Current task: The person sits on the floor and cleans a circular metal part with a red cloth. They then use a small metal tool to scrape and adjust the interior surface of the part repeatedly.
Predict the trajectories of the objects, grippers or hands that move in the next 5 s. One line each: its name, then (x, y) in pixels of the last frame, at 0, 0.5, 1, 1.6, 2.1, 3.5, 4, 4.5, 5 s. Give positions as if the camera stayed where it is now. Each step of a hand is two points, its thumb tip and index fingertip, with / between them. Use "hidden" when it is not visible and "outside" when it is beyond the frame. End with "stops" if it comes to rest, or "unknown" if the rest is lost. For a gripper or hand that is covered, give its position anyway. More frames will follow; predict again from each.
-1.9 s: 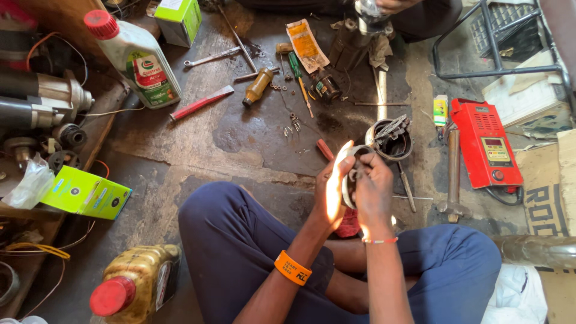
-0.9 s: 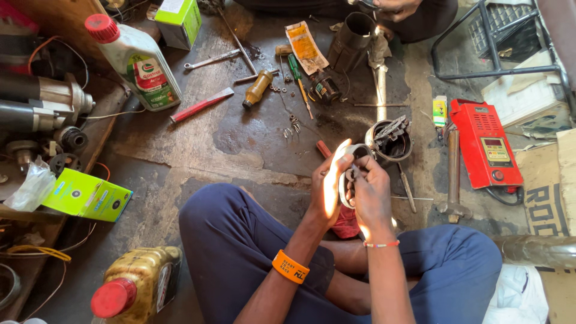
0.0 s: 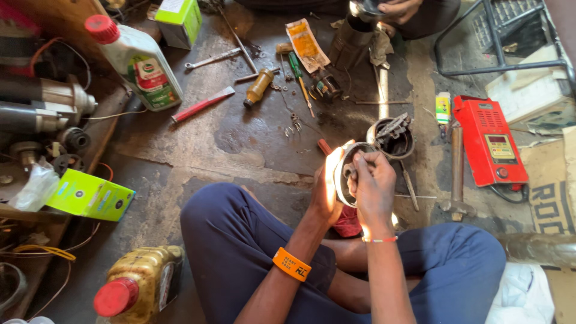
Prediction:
circular metal end cover: (353, 173) (352, 176) (349, 174) (346, 171) (342, 174) (346, 172) (339, 167) (341, 169) (343, 171)
small brown scraping piece: (352, 184) hidden hidden hidden hidden (338, 173) hidden hidden hidden
left hand: (334, 155)/(350, 146) (335, 157)/(350, 149) (331, 157)/(347, 150) (327, 153)/(342, 156) (323, 153)/(340, 154) (322, 151)/(345, 147) (318, 151)/(334, 145) (320, 150)/(335, 151) (320, 153)/(337, 151)
right hand: (357, 157)/(355, 162) (346, 167)/(345, 169) (348, 161)/(344, 165) (342, 169)/(342, 171) (340, 163)/(339, 166) (343, 155)/(342, 160) (335, 157)/(331, 158) (335, 158)/(336, 160) (340, 161)/(338, 164)

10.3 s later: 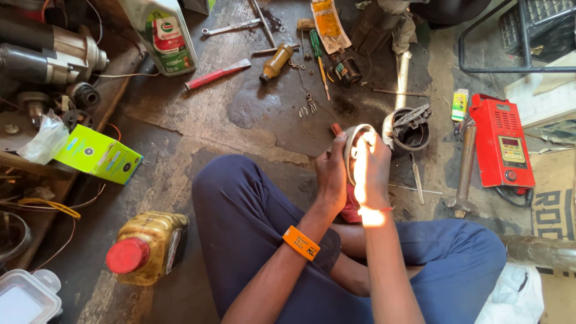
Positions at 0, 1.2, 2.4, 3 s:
circular metal end cover: (358, 153) (353, 156) (377, 170) (385, 175)
left hand: (338, 136)/(350, 141) (338, 138)/(350, 150) (343, 140)/(371, 140) (345, 145)/(367, 146)
right hand: (359, 139)/(351, 141) (353, 152)/(350, 156) (366, 211)/(360, 210) (362, 213)/(357, 208)

